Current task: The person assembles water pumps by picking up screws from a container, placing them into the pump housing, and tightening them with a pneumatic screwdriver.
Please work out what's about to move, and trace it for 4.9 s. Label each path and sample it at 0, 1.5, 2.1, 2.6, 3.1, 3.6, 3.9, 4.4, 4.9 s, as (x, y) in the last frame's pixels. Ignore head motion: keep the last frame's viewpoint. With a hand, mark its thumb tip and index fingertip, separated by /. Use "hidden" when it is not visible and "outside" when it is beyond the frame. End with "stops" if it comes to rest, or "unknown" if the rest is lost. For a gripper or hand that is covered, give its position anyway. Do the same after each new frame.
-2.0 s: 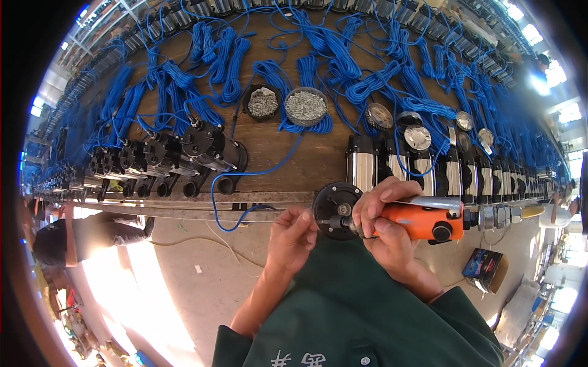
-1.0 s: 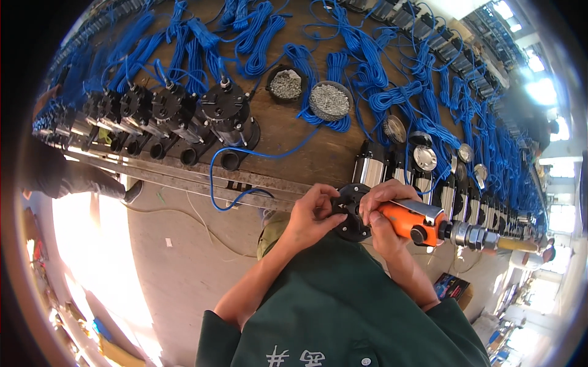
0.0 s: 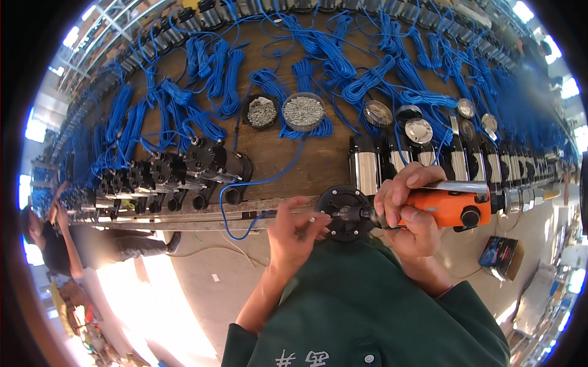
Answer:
orange pneumatic screwdriver: (447, 207) (423, 218) (460, 245) (457, 218) (448, 216) (446, 217) (442, 215) (453, 239) (457, 247)
black and steel water pump with blue cable: (344, 213) (357, 211) (394, 201) (394, 201) (365, 212) (359, 212) (354, 212) stops
round shiny metal strainer cover: (378, 114) (378, 114) (375, 111) (370, 205) (350, 213) stops
left hand: (319, 217)/(306, 198) (364, 234)/(358, 187) (365, 119)/(371, 115) (342, 210)/(342, 180) (355, 244)/(346, 193) (359, 235)/(349, 191) (361, 241)/(347, 191) (264, 109)/(264, 103) (251, 106)/(254, 107)
right hand: (408, 215)/(412, 181) (384, 215)/(383, 206) (431, 238)/(444, 224) (435, 217)/(441, 203) (427, 217)/(430, 203) (425, 219)/(428, 204) (424, 218)/(426, 204) (437, 236)/(440, 224) (445, 245)/(447, 235)

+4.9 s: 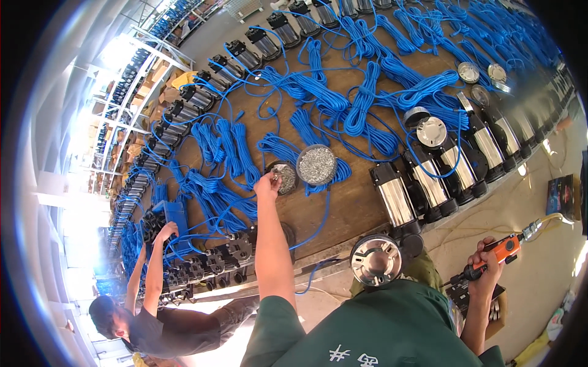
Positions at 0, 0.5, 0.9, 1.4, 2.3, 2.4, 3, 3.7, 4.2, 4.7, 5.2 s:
orange pneumatic screwdriver: (499, 250) (499, 242) (507, 235) (481, 283) (477, 267) (467, 253) (432, 237) (424, 250) (447, 267) (419, 288) (413, 288)
black and steel water pump with blue cable: (380, 259) (380, 259) (380, 259) (380, 259) (380, 259) (380, 259) (376, 261) (371, 267) (364, 275) stops
round shiny metal strainer cover: (376, 261) (376, 261) (376, 261) (376, 261) (376, 261) (376, 261) (374, 263) (367, 271) (357, 283) stops
small bunch of steel screws: (275, 177) (277, 181) (272, 176) (366, 265) (388, 253) (388, 252) hidden hidden hidden (345, 279) (348, 280)
left hand: (273, 173)/(275, 173) (272, 178)/(275, 176) (268, 175)/(269, 175) (350, 256)/(364, 259) (383, 254)/(388, 244) (388, 261)/(392, 244) (368, 267)/(353, 252) (370, 267)/(358, 248) (325, 275)/(327, 267) (335, 280)/(344, 274) (338, 281)/(346, 277)
right hand: (485, 254)/(487, 240) (484, 247)/(485, 231) (488, 240)/(489, 222) (451, 285)/(462, 251) (439, 267)/(448, 242) (430, 254)/(439, 232) (394, 250)/(392, 234) (387, 258)/(386, 244) (405, 266)/(409, 245) (382, 295)/(380, 270) (376, 293)/(372, 267)

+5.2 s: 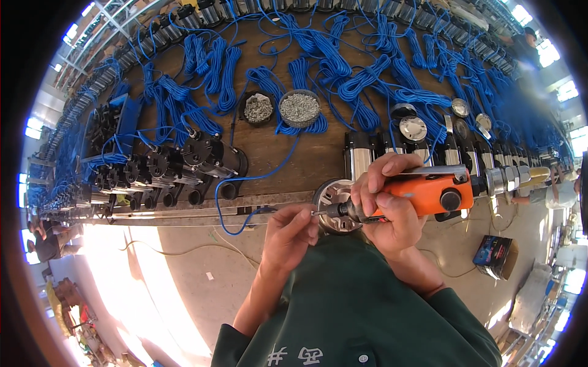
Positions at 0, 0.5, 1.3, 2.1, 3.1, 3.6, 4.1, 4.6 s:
orange pneumatic screwdriver: (428, 195) (422, 191) (357, 195) (447, 197) (451, 212) (378, 242) (481, 207) (460, 166)
black and steel water pump with blue cable: (339, 206) (339, 206) (338, 207) (342, 205) (342, 205) (335, 205) (342, 205) (358, 203)
small bunch of steel screws: (313, 213) (322, 206) hidden (317, 215) (348, 228) (343, 226) hidden hidden
left hand: (303, 210)/(311, 209) (314, 198)/(323, 205) (304, 188)/(317, 186) (314, 216)/(312, 210) (348, 234)/(354, 228) (345, 236)/(343, 210) (347, 239)/(336, 206) (354, 227)/(354, 186)
right hand: (385, 199)/(389, 167) (382, 199)/(388, 170) (339, 192)/(341, 178) (404, 206)/(416, 174) (408, 223)/(421, 202) (363, 240)/(363, 229) (425, 217)/(430, 187) (445, 156)/(445, 157)

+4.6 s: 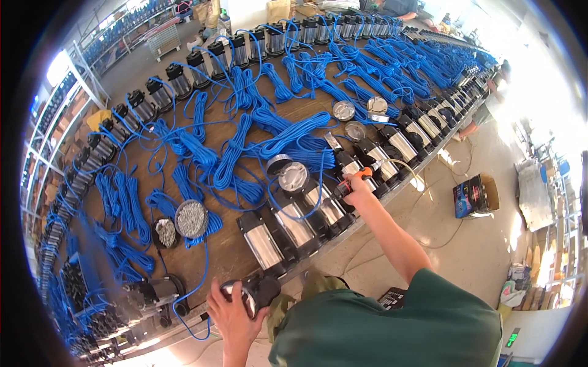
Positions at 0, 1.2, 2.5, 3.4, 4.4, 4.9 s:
orange pneumatic screwdriver: (359, 177) (345, 177) stops
black and steel water pump with blue cable: (250, 295) (185, 312) (175, 312) (164, 286) stops
black and steel water pump with blue cable: (262, 244) (262, 244) (262, 244) (260, 241) (313, 277) (293, 276)
left hand: (265, 310)/(238, 284) (244, 307)/(244, 309) (226, 306)/(220, 304) (248, 296)/(247, 296) (261, 288)/(268, 290) (248, 266)/(249, 267)
right hand: (344, 173)/(344, 175) (207, 323)/(186, 289) (191, 247)/(194, 241) (275, 279)/(270, 268) (332, 244)/(328, 245) (301, 250)/(301, 247)

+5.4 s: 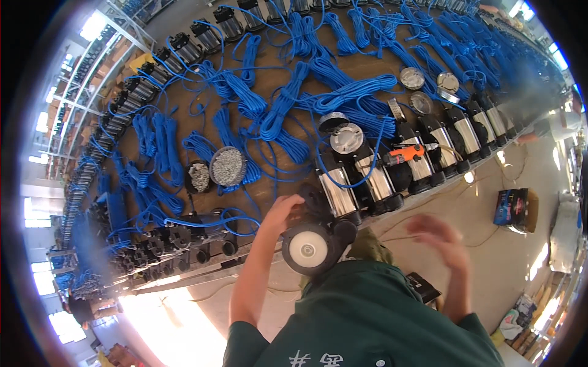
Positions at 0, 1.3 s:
black and steel water pump with blue cable: (311, 248) (327, 246)
round black pump cover plate: (312, 204) (306, 249)
left hand: (300, 199)/(304, 201) (320, 271)/(307, 248)
right hand: (424, 236)/(417, 220) (349, 234)/(346, 216)

